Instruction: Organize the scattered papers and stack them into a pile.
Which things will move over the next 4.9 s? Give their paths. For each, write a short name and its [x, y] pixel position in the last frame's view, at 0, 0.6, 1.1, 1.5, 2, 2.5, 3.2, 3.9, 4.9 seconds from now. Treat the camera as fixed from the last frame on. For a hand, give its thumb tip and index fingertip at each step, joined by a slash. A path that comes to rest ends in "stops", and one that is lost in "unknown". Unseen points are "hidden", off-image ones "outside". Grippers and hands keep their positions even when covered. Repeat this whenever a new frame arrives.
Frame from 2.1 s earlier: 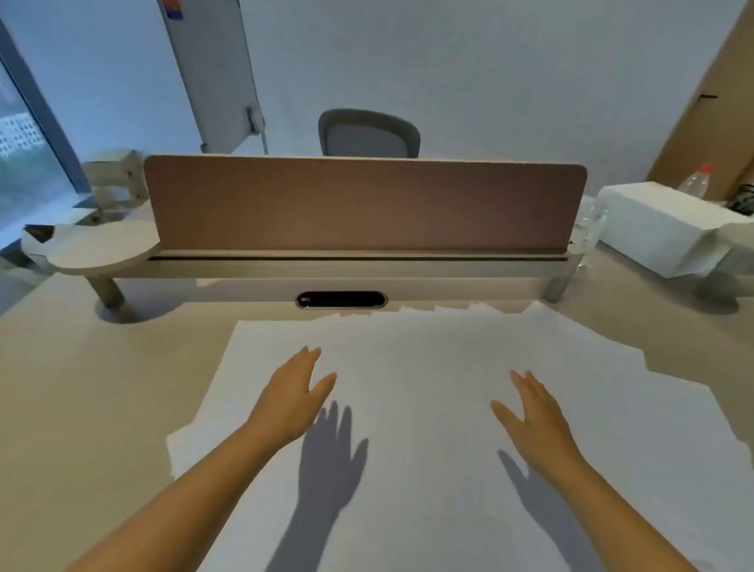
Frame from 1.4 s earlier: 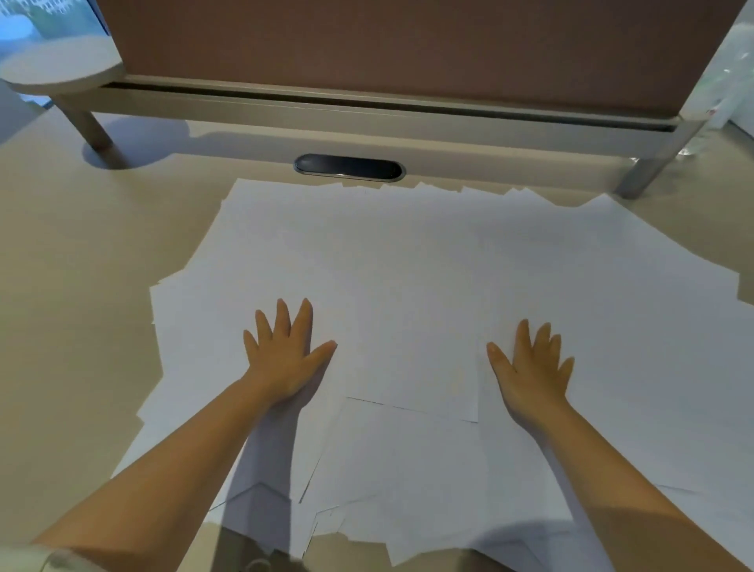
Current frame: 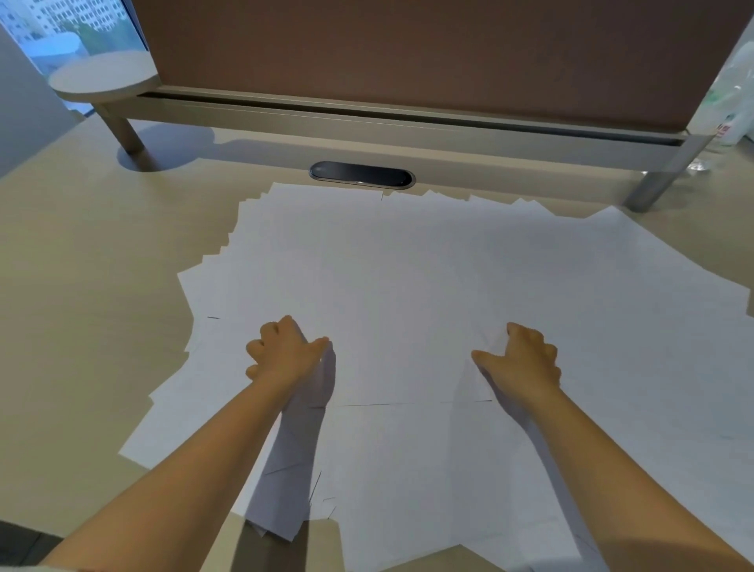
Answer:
stack of white paper sheets: [401, 354] [383, 329] [377, 321] [387, 307] [371, 320] [362, 324] [339, 312] [361, 301] [364, 293]
left hand: [322, 334]/[289, 325] [312, 327]/[310, 327] [317, 291]/[282, 267] [330, 274]/[297, 249] [312, 288]/[279, 283] [300, 311]/[279, 313] [266, 291]/[255, 303] [274, 298]/[266, 296] [274, 221]/[291, 244]
right hand: [472, 350]/[505, 335] [451, 350]/[464, 356] [464, 311]/[509, 293] [457, 296]/[487, 271] [435, 305]/[470, 287] [422, 311]/[438, 291] [396, 312]/[391, 306] [448, 284]/[445, 284] [437, 272]/[440, 285]

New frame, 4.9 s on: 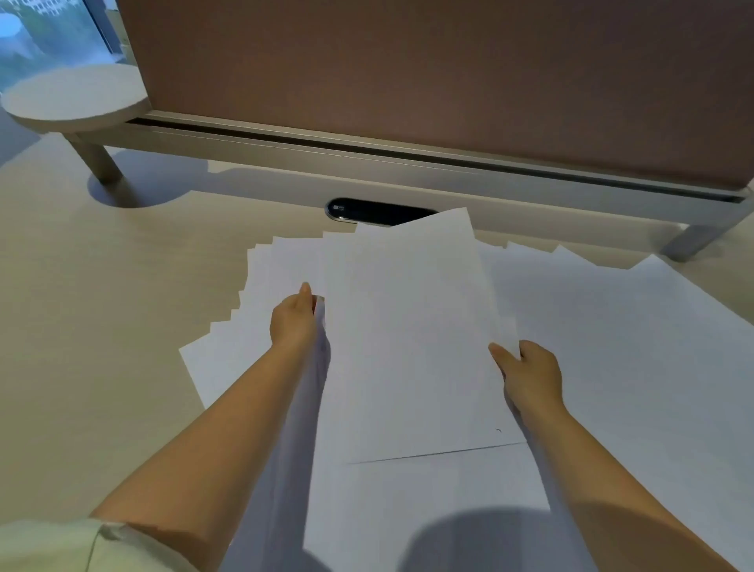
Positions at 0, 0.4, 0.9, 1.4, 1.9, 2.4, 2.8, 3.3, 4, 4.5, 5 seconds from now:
stack of white paper sheets: [415, 372] [405, 394] [386, 413] [368, 425] [381, 351] [410, 153] [413, 280] [407, 293] [409, 316] [405, 287] [423, 282]
left hand: [300, 282]/[320, 308] [327, 358]/[284, 363] [299, 406]/[288, 417] [297, 433]/[283, 426] [271, 337]/[275, 326] [253, 217]/[231, 172] [303, 322]/[275, 273] [317, 277]/[287, 226] [312, 280]/[282, 228] [342, 337]/[319, 288] [367, 339]/[338, 289]
right hand: [495, 343]/[509, 366] [471, 379]/[492, 370] [450, 416]/[455, 415] [432, 402]/[435, 404] [444, 346]/[438, 314] [515, 232]/[513, 199] [497, 321]/[499, 276] [489, 280]/[495, 232] [551, 207]/[581, 90] [464, 316]/[472, 287] [472, 320]/[489, 293]

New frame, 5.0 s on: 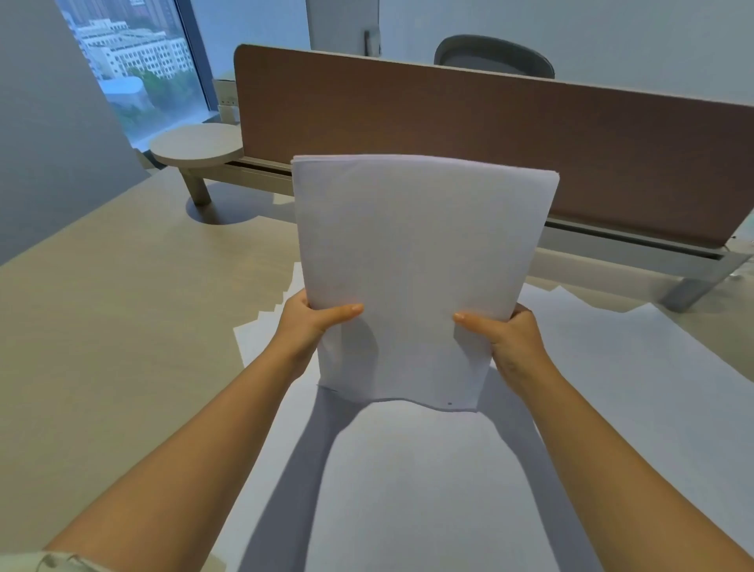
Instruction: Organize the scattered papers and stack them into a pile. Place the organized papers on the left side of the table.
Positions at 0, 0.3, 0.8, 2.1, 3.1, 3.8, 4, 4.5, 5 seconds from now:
stack of white paper sheets: [415, 283] [413, 294] [324, 299] [178, 301] stops
stack of white paper sheets: hidden hidden hidden hidden [428, 417] [394, 376] [388, 370] [375, 348] [357, 371]
left hand: [367, 311]/[354, 283] [356, 339]/[347, 311] [235, 300]/[244, 290] [161, 277]/[176, 273] [352, 355]/[323, 337] [348, 334]/[336, 327] [356, 328]/[352, 323] [319, 317]/[322, 309] [300, 337]/[301, 332]
right hand: [450, 315]/[463, 296] [459, 335]/[466, 311] [398, 302]/[385, 297] [281, 306]/[277, 306] [508, 445]/[556, 434] [464, 373]/[515, 361] [435, 359]/[475, 340] [436, 358]/[464, 348] [413, 381]/[411, 373]

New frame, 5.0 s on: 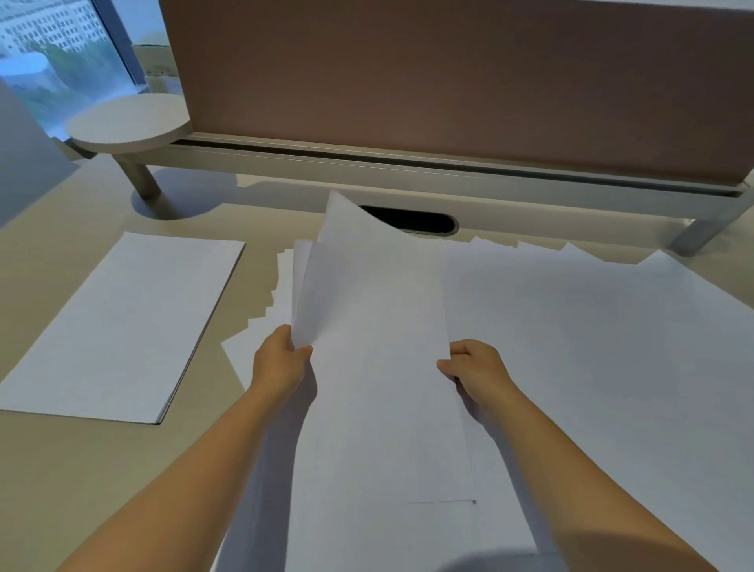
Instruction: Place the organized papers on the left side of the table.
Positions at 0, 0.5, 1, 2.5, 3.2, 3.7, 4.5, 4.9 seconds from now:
stack of white paper sheets: [377, 372] [279, 351] [320, 333] [532, 424] [521, 404] [499, 394] [440, 396] [444, 394]
left hand: [305, 342]/[304, 336] [197, 338]/[195, 318] [247, 323]/[236, 337] [468, 370]/[421, 345] [460, 360]/[439, 356] [436, 348]/[418, 341] [377, 364]/[341, 353] [331, 362]/[321, 373]
right hand: [442, 373]/[438, 365] [355, 334]/[376, 311] [387, 314]/[383, 310] [605, 424]/[634, 423] [579, 402]/[590, 403] [564, 389]/[575, 381] [512, 381]/[527, 358] [534, 365]/[527, 362]

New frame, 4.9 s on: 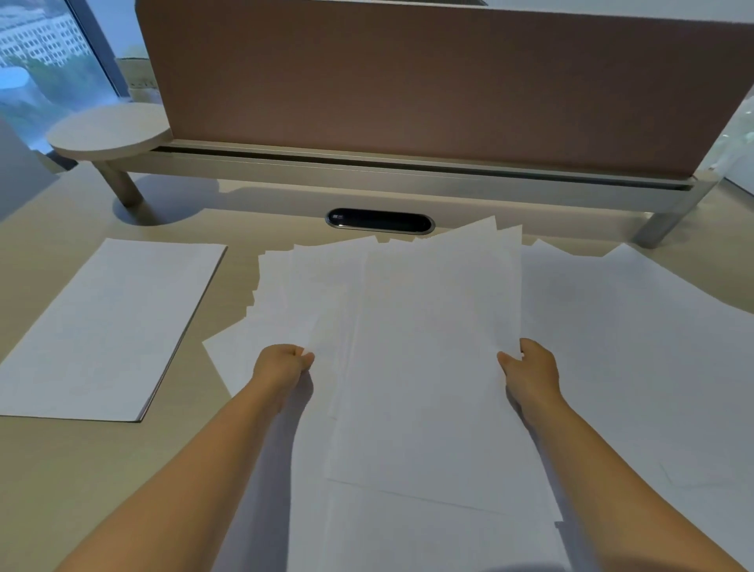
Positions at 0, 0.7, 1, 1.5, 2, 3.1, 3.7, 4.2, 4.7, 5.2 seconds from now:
stack of white paper sheets: [418, 383] [396, 372] [384, 324] [367, 377] [408, 400] [410, 398] [408, 276] [432, 126] [418, 242] [416, 236]
left hand: [309, 357]/[298, 367] [330, 330]/[313, 302] [309, 295]/[304, 273] [297, 344]/[292, 330] [329, 378]/[320, 385] [348, 383]/[338, 372] [326, 270]/[323, 256] [334, 154]/[326, 120] [360, 242]/[344, 205] [354, 207]/[346, 173]
right hand: [503, 352]/[497, 350] [456, 357]/[460, 357] [446, 338]/[467, 311] [464, 369]/[501, 350] [520, 390]/[548, 381] [497, 396]/[501, 396] [473, 296]/[475, 284] [513, 165]/[519, 154] [472, 251]/[484, 228] [477, 210]/[490, 182]

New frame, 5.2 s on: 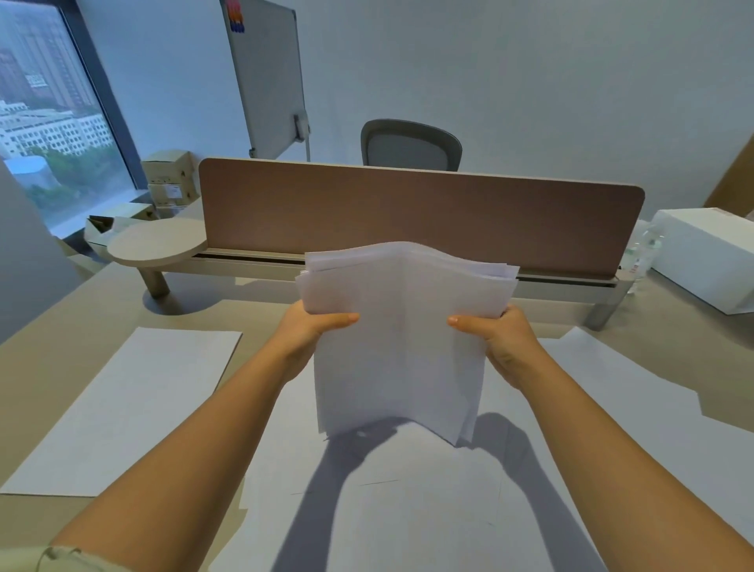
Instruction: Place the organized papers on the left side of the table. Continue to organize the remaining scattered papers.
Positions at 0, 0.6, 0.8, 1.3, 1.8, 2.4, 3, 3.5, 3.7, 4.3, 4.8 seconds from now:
stack of white paper sheets: [403, 336] [402, 323] [403, 339] [402, 346] [412, 350] [363, 339] [175, 389] [152, 409] [143, 405] stops
left hand: [358, 316]/[353, 293] [359, 349]/[356, 325] [349, 333]/[347, 315] [362, 338]/[352, 316] [359, 367]/[354, 350] [293, 366]/[295, 352] [82, 401]/[98, 394] [71, 407]/[73, 394] [111, 382]/[123, 374] [336, 434]/[320, 420] [344, 425]/[305, 404]
right hand: [444, 319]/[452, 298] [430, 348]/[437, 331] [444, 339]/[452, 320] [451, 347]/[455, 328] [445, 377]/[452, 359] [415, 366]/[405, 362] [239, 390]/[230, 382] [220, 397]/[210, 393] [249, 386]/[241, 388] [472, 425]/[473, 417] [500, 442]/[545, 421]

